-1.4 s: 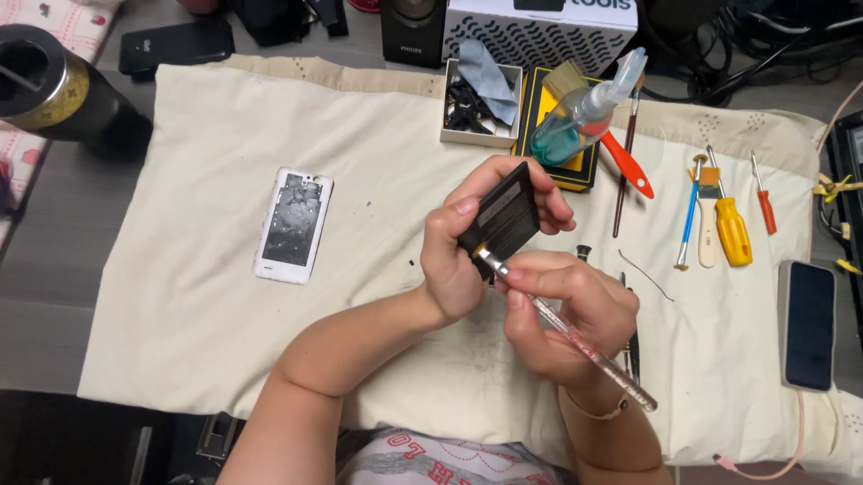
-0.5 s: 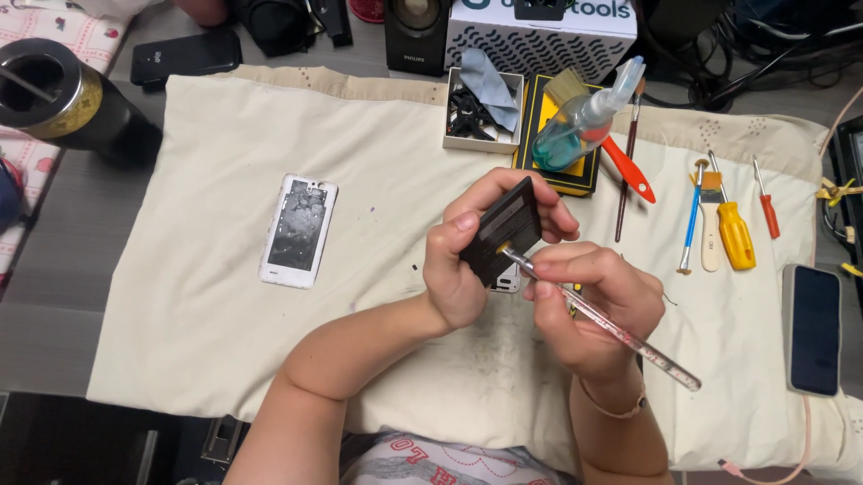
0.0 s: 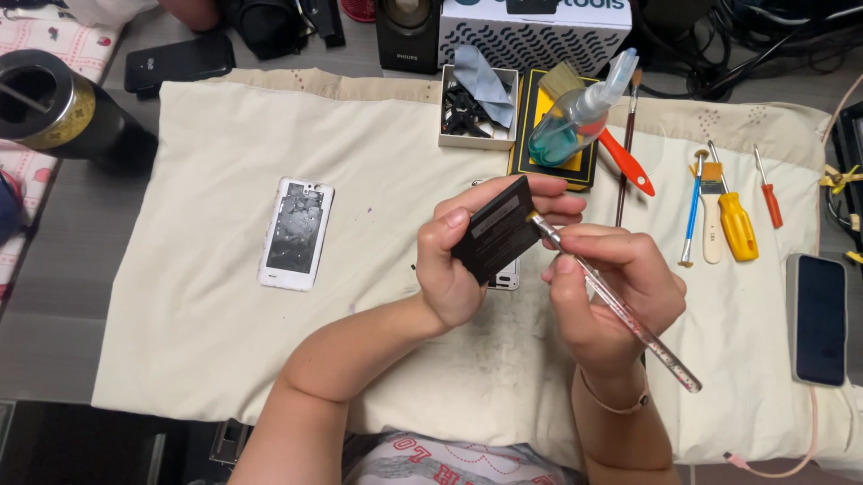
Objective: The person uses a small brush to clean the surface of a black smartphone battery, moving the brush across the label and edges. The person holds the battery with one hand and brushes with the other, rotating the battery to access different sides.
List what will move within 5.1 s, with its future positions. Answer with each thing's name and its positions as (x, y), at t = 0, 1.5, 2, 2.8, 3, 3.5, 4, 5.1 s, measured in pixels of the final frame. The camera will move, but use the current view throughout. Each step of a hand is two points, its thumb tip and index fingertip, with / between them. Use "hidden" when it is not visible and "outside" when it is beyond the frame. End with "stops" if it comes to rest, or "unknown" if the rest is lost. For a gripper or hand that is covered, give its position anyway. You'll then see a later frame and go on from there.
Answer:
small brush with clear pink glitter handle: (615, 303) (607, 306) (607, 306) (588, 309) (585, 308) (590, 314) (578, 324) (578, 318)
left hand: (466, 215)/(557, 187) (469, 214)/(552, 202) (471, 215)/(554, 202) (459, 208)/(545, 194) (461, 205)/(546, 192) (473, 206)/(551, 200) (475, 210)/(551, 201) (483, 219)/(546, 208)
right hand: (566, 250)/(574, 246) (564, 256)/(567, 255) (563, 255)/(567, 254) (541, 259)/(544, 261) (531, 265)/(537, 266) (536, 264)/(540, 266) (519, 282)/(523, 287) (526, 273)/(532, 272)

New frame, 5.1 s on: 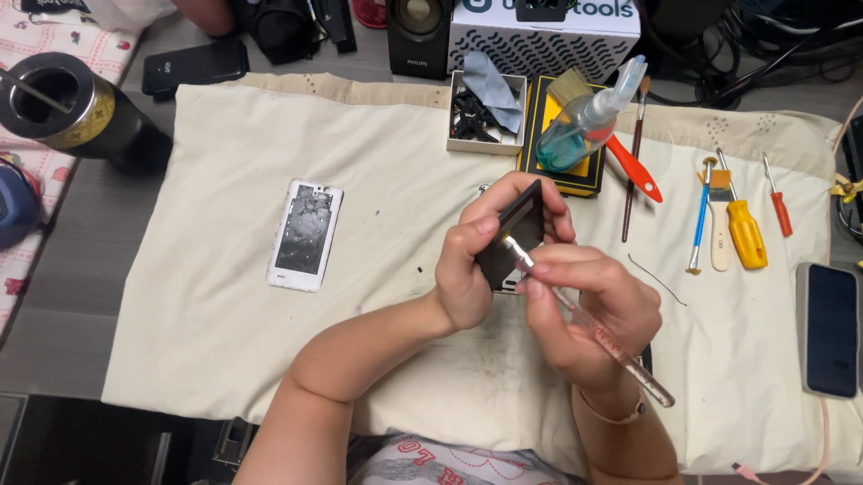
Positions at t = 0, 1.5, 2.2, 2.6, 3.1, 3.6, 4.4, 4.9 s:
black smartphone battery: (511, 233) (512, 237) (517, 240) (525, 245) stops
small brush with clear pink glitter handle: (587, 321) (598, 312) (623, 305) (639, 311) (637, 316) (644, 312) (617, 323) (609, 333)
left hand: (494, 220)/(556, 211) (492, 221)/(556, 213) (494, 219)/(566, 204) (502, 223)/(558, 215) (508, 227)/(561, 223) (511, 221)/(555, 236) (513, 228)/(559, 227) (517, 230)/(560, 229)
right hand: (535, 275)/(541, 274) (541, 269)/(558, 271) (572, 253)/(591, 258) (583, 255)/(606, 262) (586, 256)/(610, 269) (592, 255)/(617, 265) (568, 266)/(588, 274) (560, 281)/(579, 283)

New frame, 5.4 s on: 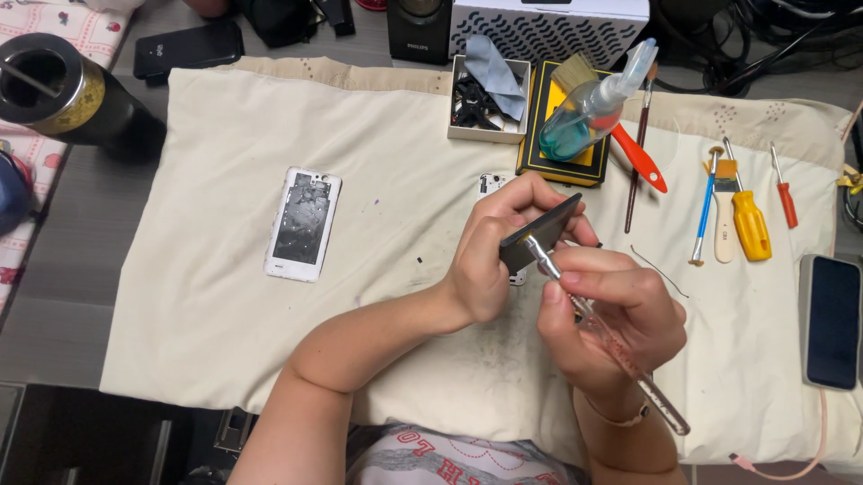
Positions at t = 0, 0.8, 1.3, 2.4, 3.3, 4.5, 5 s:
black smartphone battery: (539, 233) (541, 232) (542, 234) (562, 274) (565, 276) (562, 269) (562, 265)
small brush with clear pink glitter handle: (605, 333) (595, 340) (606, 336) (795, 296) (774, 322) (753, 336) (742, 336)
left hand: (527, 219)/(566, 223) (529, 219)/(572, 219) (525, 227)/(571, 215) (576, 258)/(628, 237) (580, 254)/(624, 235) (581, 257)/(618, 231) (578, 255)/(615, 226)
right hand: (555, 281)/(576, 284) (543, 289)/(571, 294) (548, 296)/(574, 296) (722, 265)/(682, 253) (675, 263)/(664, 264) (646, 272)/(638, 273) (631, 275)/(625, 278)

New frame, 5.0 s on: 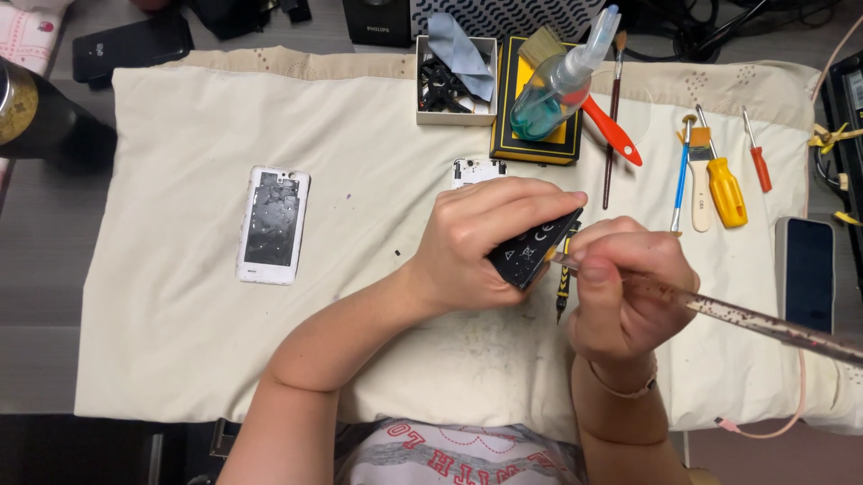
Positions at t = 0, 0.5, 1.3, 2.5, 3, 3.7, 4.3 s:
small brush with clear pink glitter handle: (709, 307) (705, 317) (682, 355) (693, 344) (696, 336) (691, 335) (690, 330)
left hand: (544, 236)/(579, 203) (551, 236)/(576, 197) (565, 250)/(575, 196) (557, 240)/(571, 193) (547, 237)/(568, 191) (556, 235)/(571, 192) (557, 233)/(570, 190)
right hand: (597, 253)/(593, 256) (581, 264)/(576, 270) (554, 293)/(553, 290) (569, 291)/(570, 288) (580, 290)/(577, 281) (573, 286)/(570, 281) (575, 278)/(576, 276)

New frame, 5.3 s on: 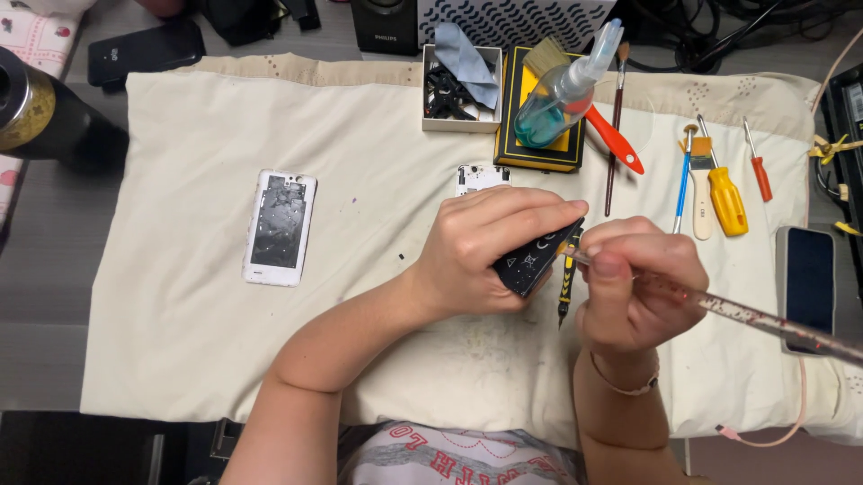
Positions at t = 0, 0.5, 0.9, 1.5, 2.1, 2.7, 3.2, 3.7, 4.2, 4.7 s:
black smartphone battery: (531, 255) (535, 258) (533, 258) (533, 261) (531, 252) (527, 243) (526, 240) (490, 167) (500, 173) (519, 245)
small brush with clear pink glitter handle: (715, 303) (726, 273) (728, 273) (735, 274) (733, 293) (680, 335) (680, 328) (710, 271) (632, 244) (656, 280)
left hand: (545, 240)/(581, 211) (556, 250)/(585, 215) (560, 249)/(586, 214) (545, 250)/(586, 217) (546, 245)/(585, 211) (553, 253)/(583, 207) (554, 245)/(578, 200) (467, 132)/(487, 123) (471, 159)/(472, 144) (526, 215)/(553, 195)
right hand: (611, 248)/(610, 254) (632, 228)/(633, 241) (639, 231)/(634, 239) (644, 223)/(639, 234) (613, 234)/(600, 247) (560, 275)/(550, 282) (559, 273)/(552, 277) (666, 206)/(648, 183) (541, 194)/(606, 182) (556, 230)/(604, 248)

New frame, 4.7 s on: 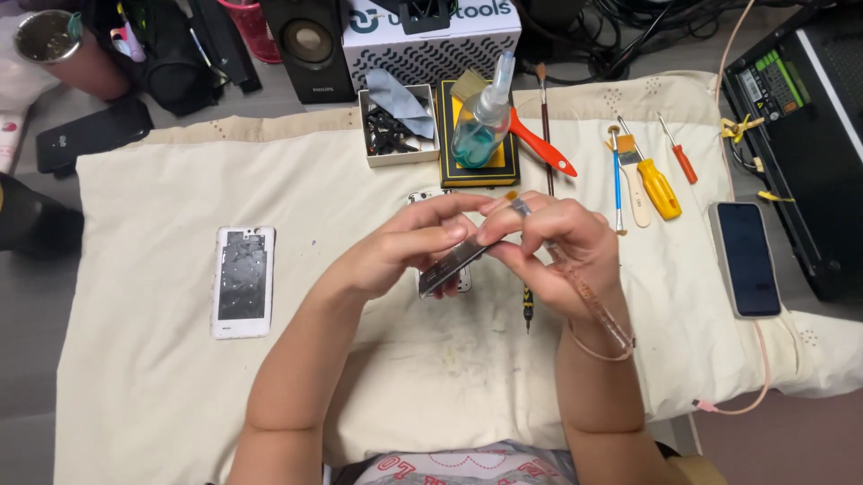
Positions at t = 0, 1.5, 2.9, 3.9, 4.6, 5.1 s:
black smartphone battery: (456, 261) (431, 260) (424, 246) (403, 236) (394, 227) (389, 222)
small brush with clear pink glitter handle: (572, 273) (589, 266) (579, 261) (552, 272) (538, 275) (538, 266)
left hand: (457, 234)/(486, 211) (439, 186)/(439, 227) (410, 183)/(414, 205) (372, 170)/(385, 193) (345, 164)/(366, 187) (338, 162)/(358, 181)
right hand: (482, 243)/(522, 252) (493, 243)/(486, 235) (484, 235)/(475, 233) (458, 250)/(449, 251) (447, 258)/(436, 262) (447, 259)/(461, 261)

